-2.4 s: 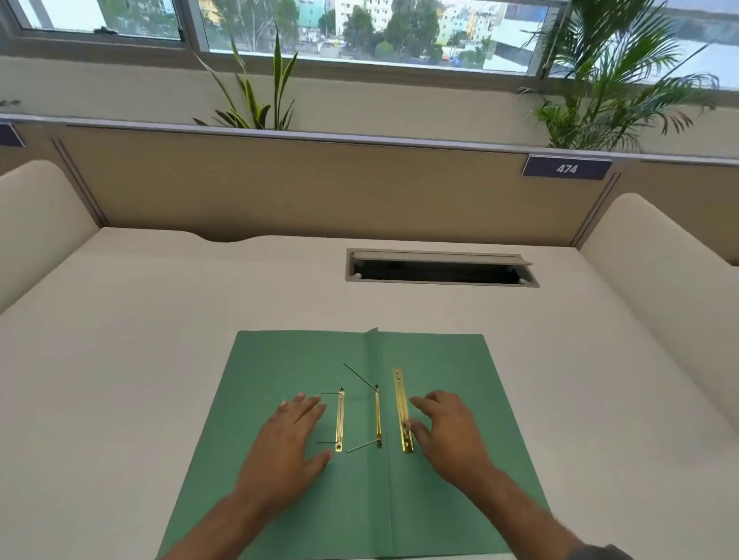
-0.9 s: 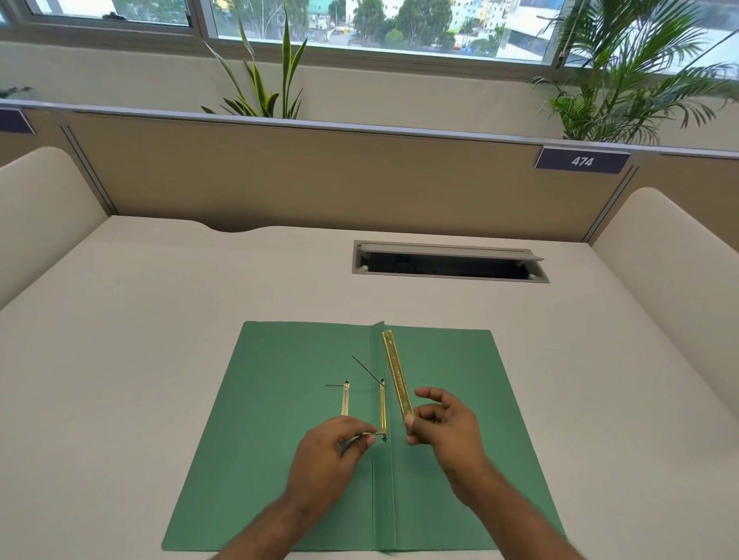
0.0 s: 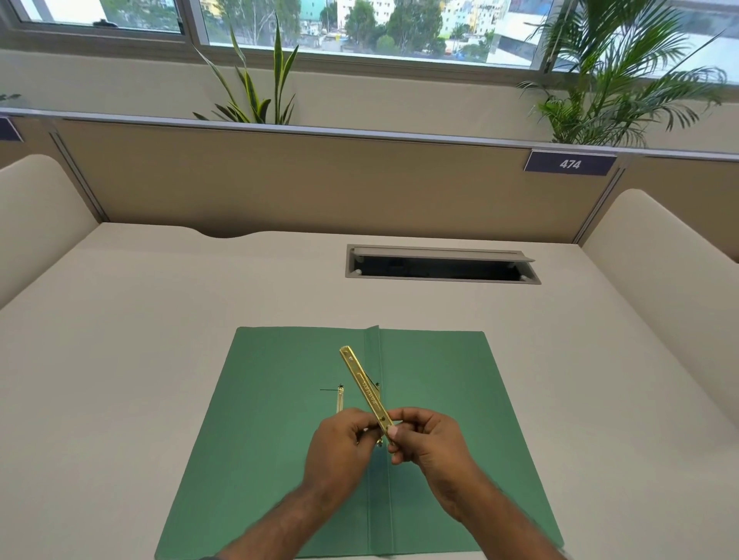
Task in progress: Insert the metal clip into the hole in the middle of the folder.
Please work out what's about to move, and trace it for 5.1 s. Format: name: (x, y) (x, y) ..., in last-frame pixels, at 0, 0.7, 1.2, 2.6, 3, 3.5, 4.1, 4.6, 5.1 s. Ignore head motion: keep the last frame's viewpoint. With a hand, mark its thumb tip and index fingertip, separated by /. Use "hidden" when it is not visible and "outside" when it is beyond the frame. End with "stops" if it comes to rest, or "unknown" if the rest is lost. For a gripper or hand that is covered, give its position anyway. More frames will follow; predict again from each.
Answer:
flat gold metal clip bar: (368, 393) (355, 409) (351, 410) (378, 415) stops
left hand: (381, 426)/(391, 420) (348, 410)/(355, 404) (344, 410)/(351, 402) (382, 427)/(382, 393) (381, 425)/(384, 394) (382, 424)/(382, 395) (392, 438)/(382, 397) (385, 433)/(382, 397) (387, 439)/(382, 396)
right hand: (389, 435)/(386, 420) (382, 395)/(377, 393) (355, 376)/(348, 374) (386, 416)/(388, 419) (376, 454)/(386, 455) (379, 454)/(374, 464) (391, 450)/(387, 452) (394, 443)/(385, 449) (391, 456)/(392, 458)

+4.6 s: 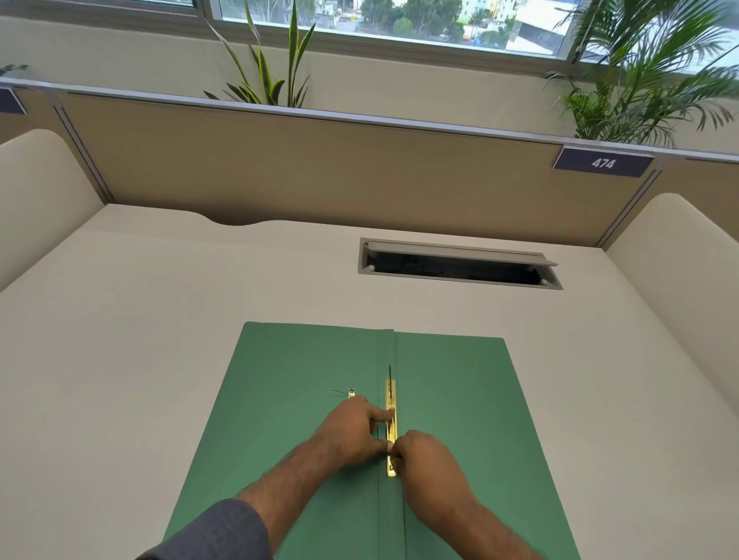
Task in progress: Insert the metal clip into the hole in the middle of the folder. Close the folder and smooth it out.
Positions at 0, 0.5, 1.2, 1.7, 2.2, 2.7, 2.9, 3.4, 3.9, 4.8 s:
green paper folder: (378, 434) (378, 434) (378, 434) (378, 434) (378, 434) (378, 434) (378, 434) (378, 418) (372, 427) (380, 434)
flat gold metal clip bar: (391, 427) (392, 427) (392, 428) (391, 427) (391, 426) (391, 424) (391, 426) (392, 408) (386, 416) (386, 416)
left hand: (397, 443)/(394, 404) (399, 449)/(395, 403) (399, 452)/(395, 409) (393, 452)/(392, 414) (393, 453)/(394, 414) (393, 452)/(393, 413) (393, 453)/(393, 412) (393, 425)/(390, 388) (294, 422)/(275, 401) (247, 342)/(253, 347)
right hand: (406, 455)/(397, 460) (403, 469)/(405, 472) (397, 398)/(396, 375) (409, 376)/(406, 377) (411, 390)/(409, 392) (395, 372)/(395, 363) (393, 374)/(399, 357) (401, 436)/(402, 420) (390, 454)/(392, 439) (387, 445)/(389, 435)

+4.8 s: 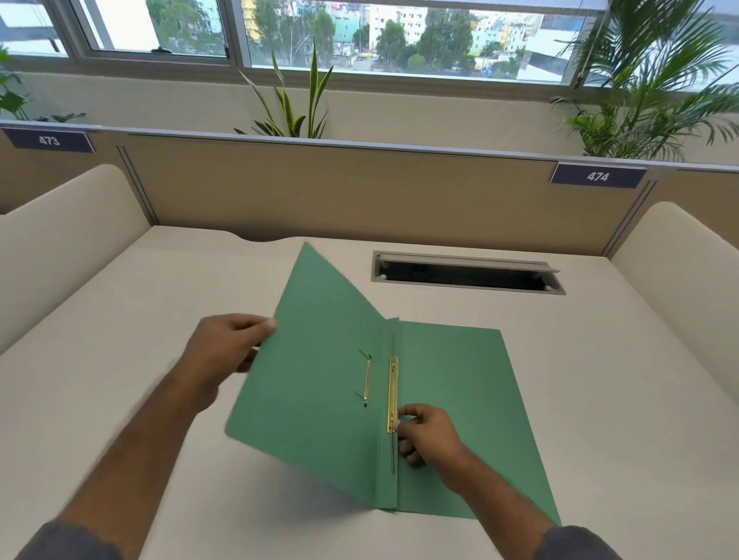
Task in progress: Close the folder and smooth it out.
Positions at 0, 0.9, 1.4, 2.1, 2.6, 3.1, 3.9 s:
green paper folder: (387, 410) (448, 403) (407, 409) (405, 402) (366, 324) (317, 305) (313, 287)
left hand: (274, 325)/(278, 330) (365, 405)/(343, 392) (360, 425)/(332, 407) (347, 412)/(341, 403) (307, 346)/(307, 335) (258, 337)/(265, 316) (266, 324)/(257, 312)
right hand: (394, 425)/(396, 418) (502, 375)/(499, 342) (449, 431)/(474, 392) (452, 427)/(472, 390) (429, 394)/(431, 385) (374, 356)/(375, 342) (354, 345)/(355, 325)

